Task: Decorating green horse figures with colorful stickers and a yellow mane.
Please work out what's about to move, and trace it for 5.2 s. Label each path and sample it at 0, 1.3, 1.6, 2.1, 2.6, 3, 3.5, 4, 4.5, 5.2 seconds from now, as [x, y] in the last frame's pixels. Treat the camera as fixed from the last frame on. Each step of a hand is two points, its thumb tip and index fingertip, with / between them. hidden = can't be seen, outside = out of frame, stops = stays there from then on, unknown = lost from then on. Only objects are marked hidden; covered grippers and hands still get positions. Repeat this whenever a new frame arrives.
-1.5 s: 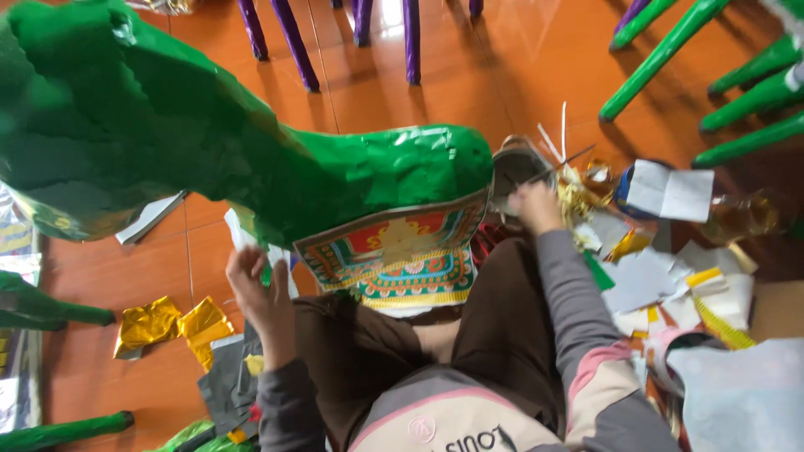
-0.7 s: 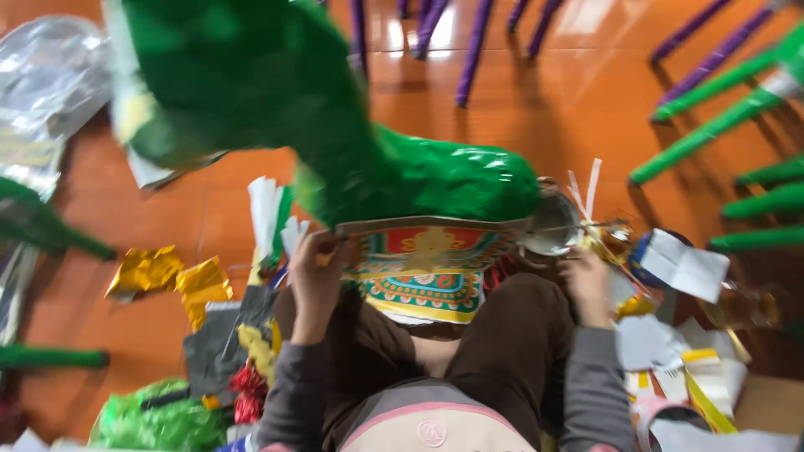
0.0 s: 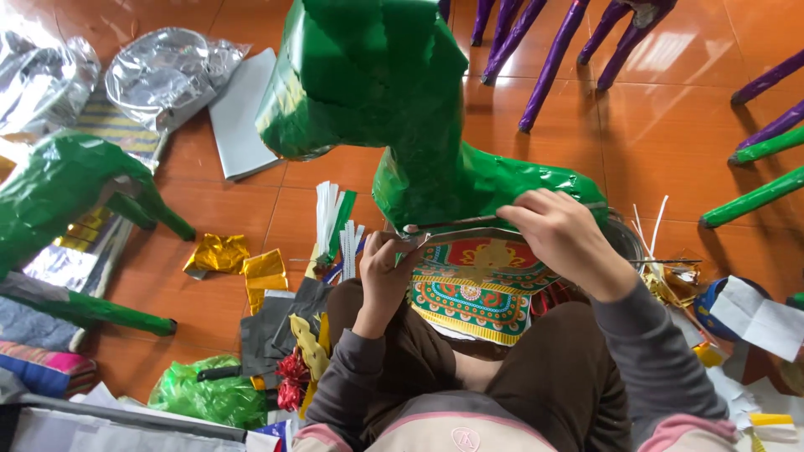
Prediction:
green paper horse figure: [440, 176] [437, 179] [433, 179] [437, 178] [430, 171] [423, 164] [421, 165] [421, 166] [433, 172] [435, 176]
colorful patterned saddle sticker: [484, 255] [480, 261] [466, 264] [453, 258] [478, 257] stops
thin glue applicator stick: [502, 220] [638, 266] [651, 259] stops
left hand: [420, 249]/[411, 250] [410, 230]/[392, 233] [411, 229]/[360, 190] [426, 226]/[368, 161] [397, 236]/[352, 195] [555, 222]/[543, 171] [539, 206]/[526, 176] [547, 203]/[535, 165] [497, 333]/[498, 317] [504, 294]/[503, 294]
right hand: [520, 212]/[505, 216] [627, 283]/[631, 280] [522, 227]/[546, 193] [440, 228]/[471, 163] [614, 238]/[627, 236] [590, 246]/[598, 242] [570, 237]/[617, 200] [605, 228]/[627, 205] [538, 241]/[566, 186] [546, 237]/[569, 188]

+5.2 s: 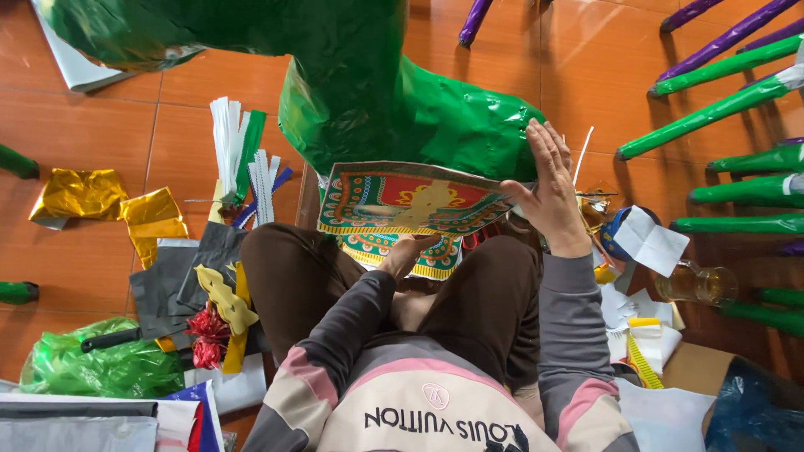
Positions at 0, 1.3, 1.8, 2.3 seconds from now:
colorful patterned saddle sticker: [421, 201] [425, 211] [424, 206] [445, 203]
left hand: [443, 238]/[442, 237] [331, 218]/[328, 202] [329, 208]/[331, 206] [374, 209]/[378, 193]
right hand: [497, 184]/[528, 127] [496, 239]/[513, 212] [493, 232]/[507, 222] [510, 228]/[502, 219]

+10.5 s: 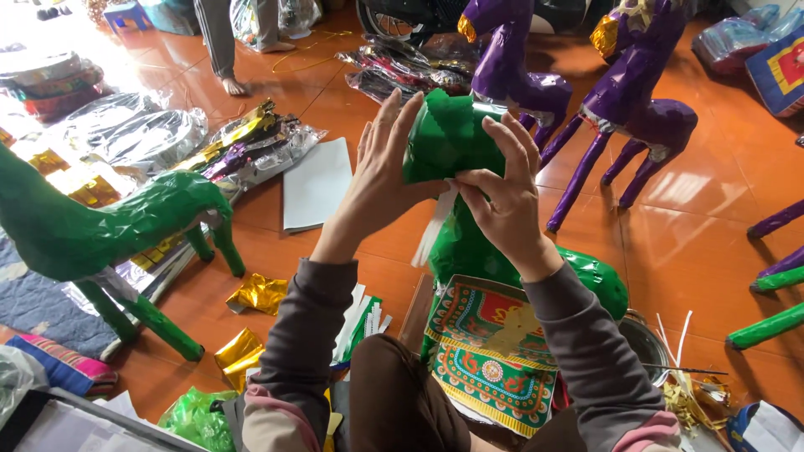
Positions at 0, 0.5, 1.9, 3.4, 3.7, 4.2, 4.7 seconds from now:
green paper horse figure: [490, 245] [489, 244] [423, 224] stops
white paper strip: [435, 226] [442, 234] [381, 221] hidden hidden hidden hidden
left hand: [452, 190]/[420, 96] [454, 180]/[424, 97] [334, 241]/[335, 216] [545, 430]/[552, 416] [545, 432]/[550, 417] [543, 435]/[551, 421] [549, 439]/[556, 425]
right hand: [454, 176]/[461, 177] [451, 175]/[487, 130] [573, 342]/[581, 329] outside outside outside outside

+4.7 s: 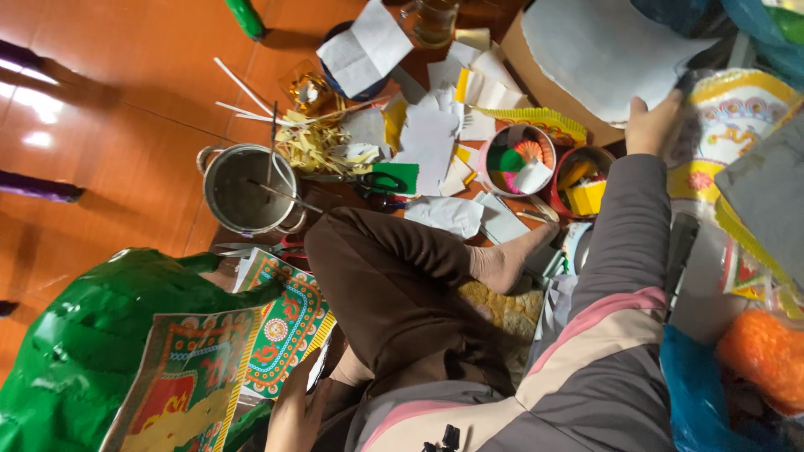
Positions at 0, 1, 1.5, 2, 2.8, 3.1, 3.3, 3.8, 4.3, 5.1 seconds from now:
large curved white paper sheet: [609, 53] [594, 59] stops
stack of colorful paper cutouts: [524, 167] [524, 167] [521, 150] [522, 151] [510, 157] [513, 155] [508, 154] [528, 157] [517, 162] [520, 156]
left hand: [327, 382]/[318, 351] [336, 370]/[326, 340] [333, 369]/[324, 340] [332, 369]/[322, 340] [334, 365]/[325, 338] [331, 364]/[321, 339] [333, 364]/[323, 339] [332, 365]/[321, 342] [335, 365]/[324, 338] [329, 377]/[324, 345]
right hand: [640, 95]/[670, 90] [526, 174]/[523, 168] [536, 159]/[529, 137] [516, 167]/[519, 169] [517, 163]/[510, 155] [521, 163]/[518, 163] [506, 166]/[513, 162] [499, 158]/[498, 160] [528, 147]/[531, 151] [508, 155]/[503, 150]

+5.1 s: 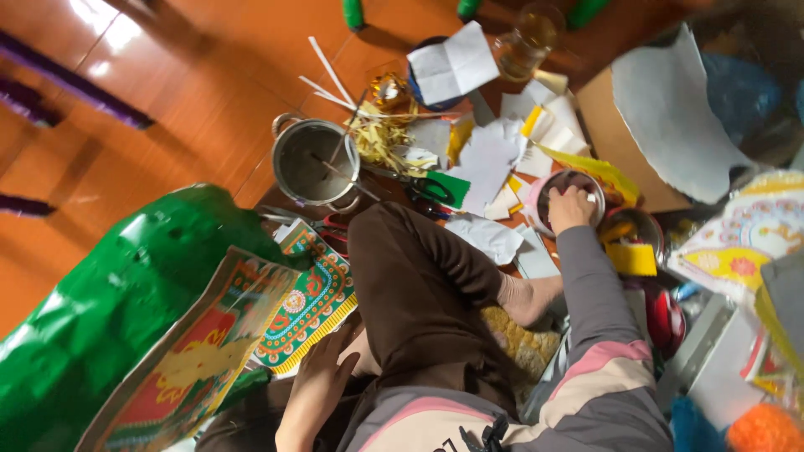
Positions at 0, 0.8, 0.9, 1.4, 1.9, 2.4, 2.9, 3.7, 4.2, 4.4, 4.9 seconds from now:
green paper horse figure: [82, 333] [82, 333] [82, 333] [82, 333] [82, 333] [82, 333] [82, 333] outside outside outside [110, 335]
small eye sticker with white backing: hidden [474, 204] [383, 274] [319, 267] [301, 270] [275, 275] outside outside outside outside hidden
left hand: [354, 357]/[355, 326] [347, 361]/[343, 330] [354, 346]/[335, 315] [312, 340]/[318, 344] [312, 355]/[317, 349] [277, 391]/[264, 379] outside unknown
right hand: [559, 198]/[554, 192] [486, 207]/[474, 195] [408, 266]/[389, 255] [323, 253]/[320, 249] [278, 209]/[286, 198] [286, 269]/[266, 256] outside outside unknown

